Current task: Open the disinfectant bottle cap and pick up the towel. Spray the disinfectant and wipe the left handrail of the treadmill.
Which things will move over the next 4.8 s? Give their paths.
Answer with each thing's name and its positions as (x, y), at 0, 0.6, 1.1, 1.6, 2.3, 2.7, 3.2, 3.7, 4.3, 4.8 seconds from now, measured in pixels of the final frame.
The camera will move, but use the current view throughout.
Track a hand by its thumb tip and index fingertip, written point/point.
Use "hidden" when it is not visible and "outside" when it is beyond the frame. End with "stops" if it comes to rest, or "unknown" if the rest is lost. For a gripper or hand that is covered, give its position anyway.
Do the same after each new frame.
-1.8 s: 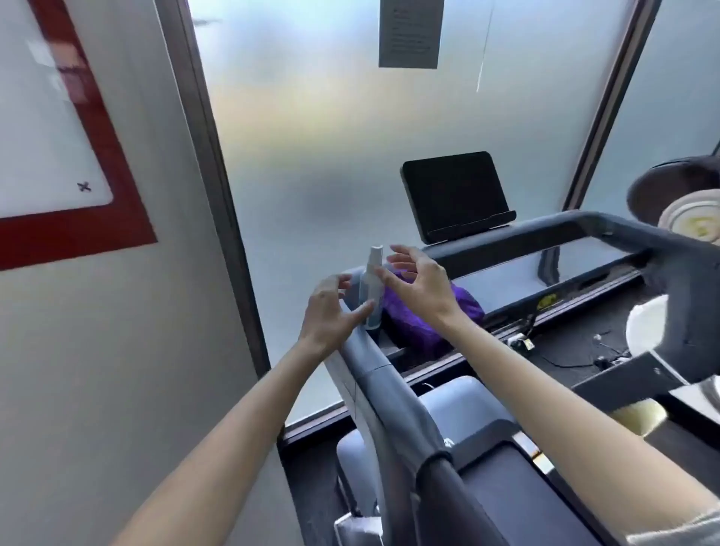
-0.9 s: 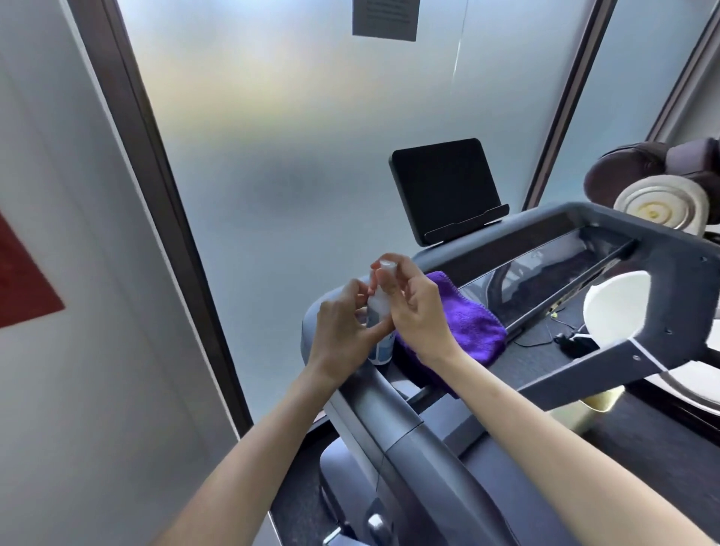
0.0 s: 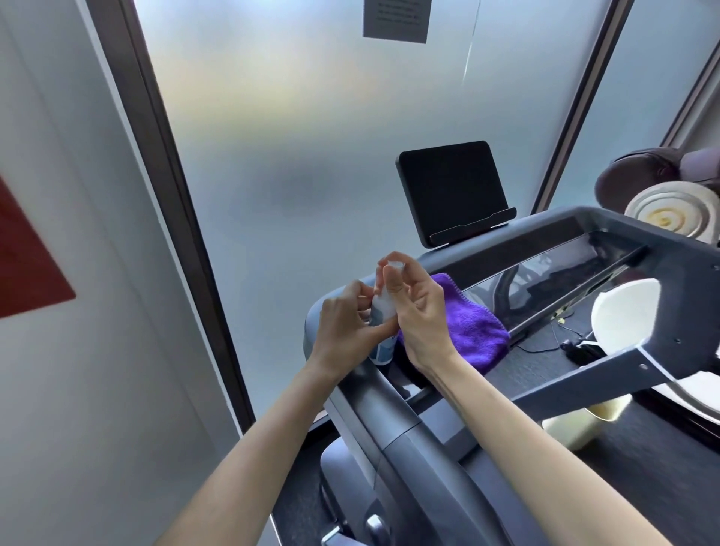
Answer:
white spray bottle: (384, 323) (384, 319) (359, 296) (350, 297) (402, 290) (418, 285) (487, 315) (490, 320) (517, 292) (504, 353)
small clear bottle cap: (395, 270) (401, 258) (406, 320) (380, 337) (382, 348) stops
purple towel: (461, 328) (461, 328) (461, 328) (461, 328) (461, 328) (461, 328) (426, 329) (435, 318) (409, 247) (340, 324)
left hand: (400, 320)/(378, 304) (400, 322)/(376, 304) (378, 290)/(352, 277) (372, 286)/(341, 275) (434, 307)/(382, 263) (434, 316)/(400, 290) (423, 302)/(394, 288) (447, 300)/(424, 296) (427, 212)/(408, 214) (359, 279)/(339, 269)
right hand: (383, 268)/(378, 263) (401, 257)/(379, 247) (388, 330)/(402, 316) (365, 356)/(373, 338) (398, 250)/(415, 200) (392, 284)/(426, 206) (462, 299)/(494, 240) (465, 307)/(496, 246) (479, 275)/(520, 209) (467, 336)/(489, 251)

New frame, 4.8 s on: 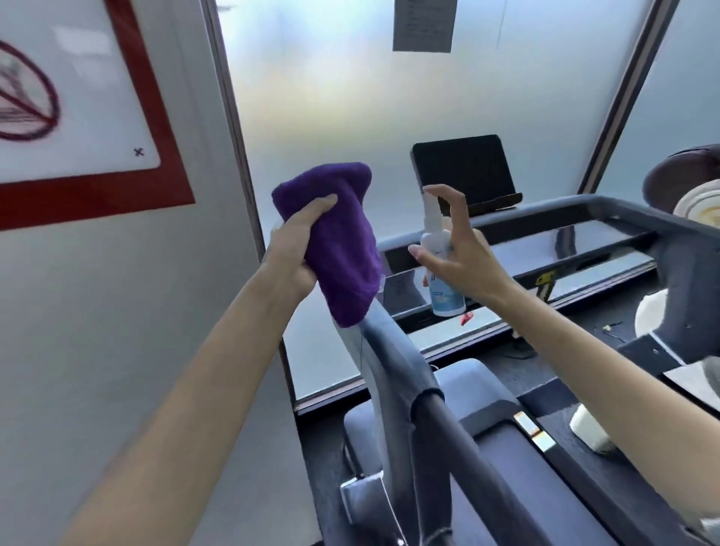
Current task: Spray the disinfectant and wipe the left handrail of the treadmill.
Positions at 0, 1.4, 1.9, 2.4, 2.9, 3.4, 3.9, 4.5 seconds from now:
white spray bottle: (441, 261) (596, 474) (584, 448) (653, 516) outside outside outside outside
purple towel: (335, 239) outside outside outside outside hidden hidden hidden
left hand: (341, 200)/(336, 203) outside outside/(399, 517) outside/(405, 528) outside outside outside outside
right hand: (414, 247)/(427, 189) (549, 465)/(539, 397) (552, 431)/(547, 385) (624, 505)/(611, 453) outside/(675, 501) outside outside outside

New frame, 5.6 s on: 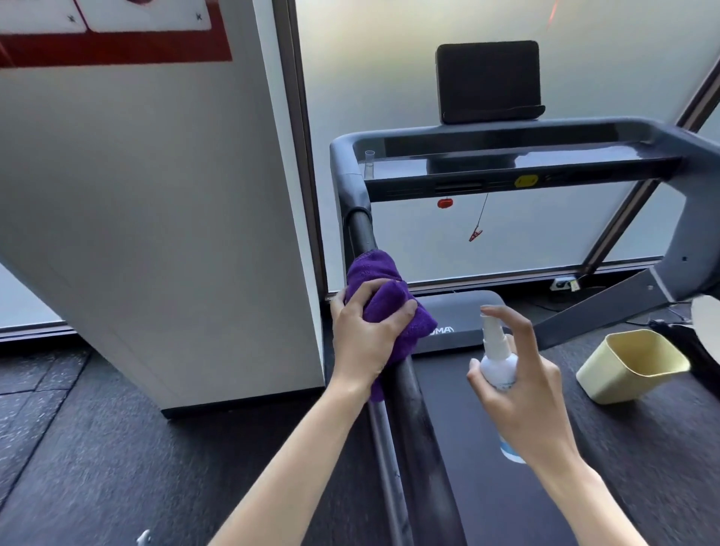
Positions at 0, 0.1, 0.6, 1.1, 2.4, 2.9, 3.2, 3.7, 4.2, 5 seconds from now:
white spray bottle: (501, 378) (492, 367) (467, 339) (451, 324) (500, 365) (517, 424) (535, 440) (596, 520) outside outside
purple towel: (385, 304) (378, 283) (371, 250) (370, 239) (394, 325) (406, 369) (406, 377) (438, 486) (420, 441) outside
left hand: (419, 300)/(405, 284) (415, 276)/(400, 260) (401, 236)/(392, 253) (387, 215)/(377, 216) (423, 326)/(410, 305) (453, 372)/(426, 343) (444, 370)/(419, 341) (499, 512)/(465, 468) (468, 449)/(449, 420) outside/(326, 525)
right hand: (473, 363)/(480, 315) (466, 354)/(474, 305) (446, 327)/(453, 279) (434, 313)/(439, 266) (472, 342)/(493, 290) (489, 405)/(495, 346) (504, 419)/(512, 362) (553, 473)/(585, 419) (559, 527)/(594, 478) outside

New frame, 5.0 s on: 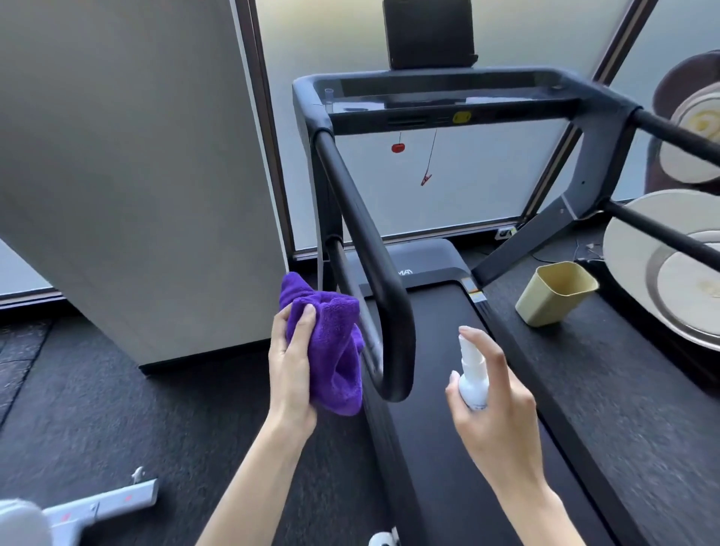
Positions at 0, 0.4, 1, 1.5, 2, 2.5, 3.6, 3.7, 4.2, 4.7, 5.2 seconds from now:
white spray bottle: (475, 390) (470, 401) (501, 397) (511, 372) (504, 358) (452, 258) (407, 197) (417, 204) (414, 206) (412, 215) (440, 255)
purple towel: (328, 343) (334, 356) (385, 305) (390, 255) (395, 279) (362, 211) (339, 170) (344, 179) (336, 169) (345, 187) (374, 251)
left hand: (315, 306)/(319, 302) (323, 319)/(324, 313) (437, 322)/(382, 284) (433, 267)/(410, 229) (435, 289)/(399, 252) (385, 207)/(362, 180) (350, 151)/(323, 149) (352, 158)/(327, 158) (343, 148)/(317, 156) (353, 160)/(328, 172) (384, 230)/(356, 224)
right hand: (451, 379)/(463, 331) (454, 390)/(460, 344) (478, 383)/(494, 334) (487, 362)/(500, 317) (477, 349)/(488, 305) (438, 254)/(440, 208) (396, 195)/(398, 152) (404, 201)/(407, 159) (399, 203)/(402, 162) (401, 210)/(402, 170) (422, 247)/(432, 203)

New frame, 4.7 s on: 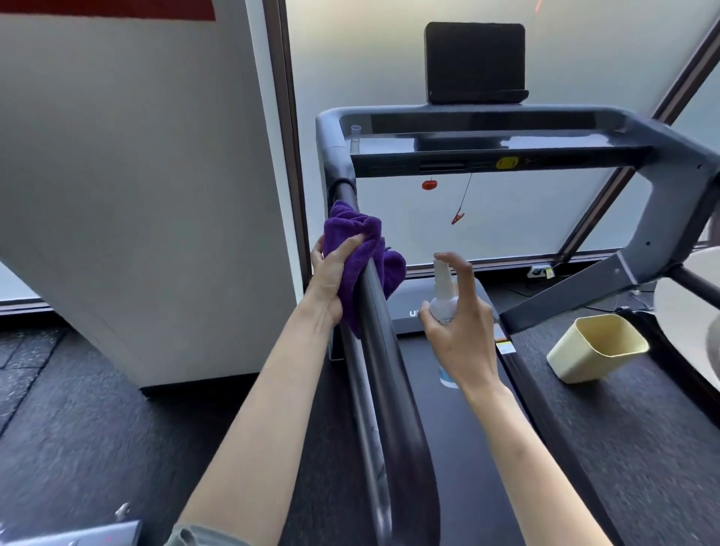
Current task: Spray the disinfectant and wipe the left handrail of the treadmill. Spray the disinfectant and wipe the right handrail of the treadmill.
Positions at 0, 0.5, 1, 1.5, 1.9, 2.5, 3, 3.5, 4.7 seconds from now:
white spray bottle: (444, 315) (481, 393) (492, 436) (372, 381) (296, 377) (319, 355) (308, 345) (320, 370) (313, 471)
purple towel: (361, 258) (389, 372) (342, 443) (276, 384) (271, 343) (301, 298) (288, 293) (280, 297) (279, 330)
left hand: (373, 232)/(343, 233) (405, 354)/(369, 325) (328, 394)/(317, 377) (268, 336)/(280, 331) (274, 302)/(294, 301) (312, 266)/(326, 269) (301, 269)/(314, 268) (290, 268)/(310, 276) (290, 303)/(312, 304)
right hand: (429, 303)/(436, 257) (456, 371)/(476, 325) (466, 412)/(474, 360) (367, 364)/(368, 292) (301, 360)/(309, 315) (326, 350)/(351, 320) (316, 344)/(341, 321) (323, 370)/(355, 353) (323, 465)/(362, 453)

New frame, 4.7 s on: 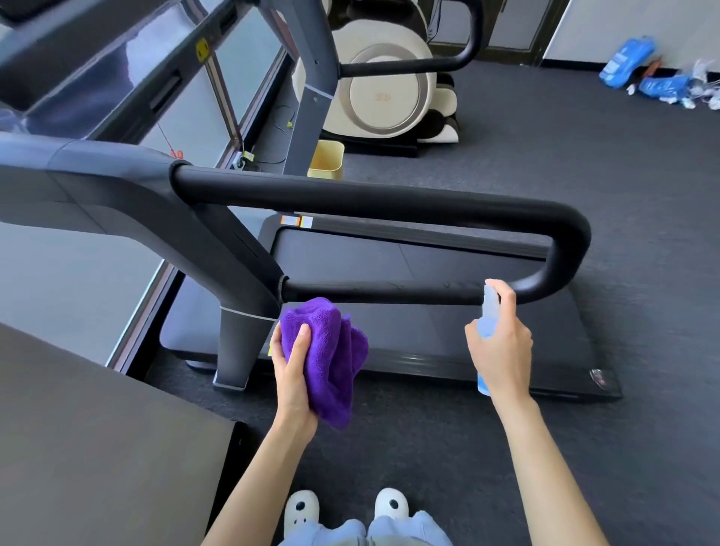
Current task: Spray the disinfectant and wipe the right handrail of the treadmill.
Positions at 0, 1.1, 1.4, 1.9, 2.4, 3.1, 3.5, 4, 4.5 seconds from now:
white spray bottle: (487, 334) (448, 310) (461, 315) (474, 316) (511, 329) (556, 344) (578, 357) (591, 357) (608, 364)
purple towel: (325, 357) (334, 277) (357, 278) (322, 278) (406, 280) (463, 281) (463, 282) (440, 280) (520, 281)
left hand: (309, 326)/(296, 314) (352, 267)/(334, 271) (381, 262)/(366, 273) (339, 266)/(323, 275) (428, 270)/(403, 268) (484, 279)/(461, 277) (492, 265)/(469, 272) (450, 263)/(437, 272) (573, 292)/(540, 254)
right hand: (481, 326)/(490, 285) (437, 302)/(441, 258) (448, 309)/(456, 265) (463, 309)/(472, 267) (497, 320)/(508, 277) (538, 334)/(558, 292) (559, 345)/(583, 304) (571, 343)/(599, 303) (585, 349)/(617, 312)

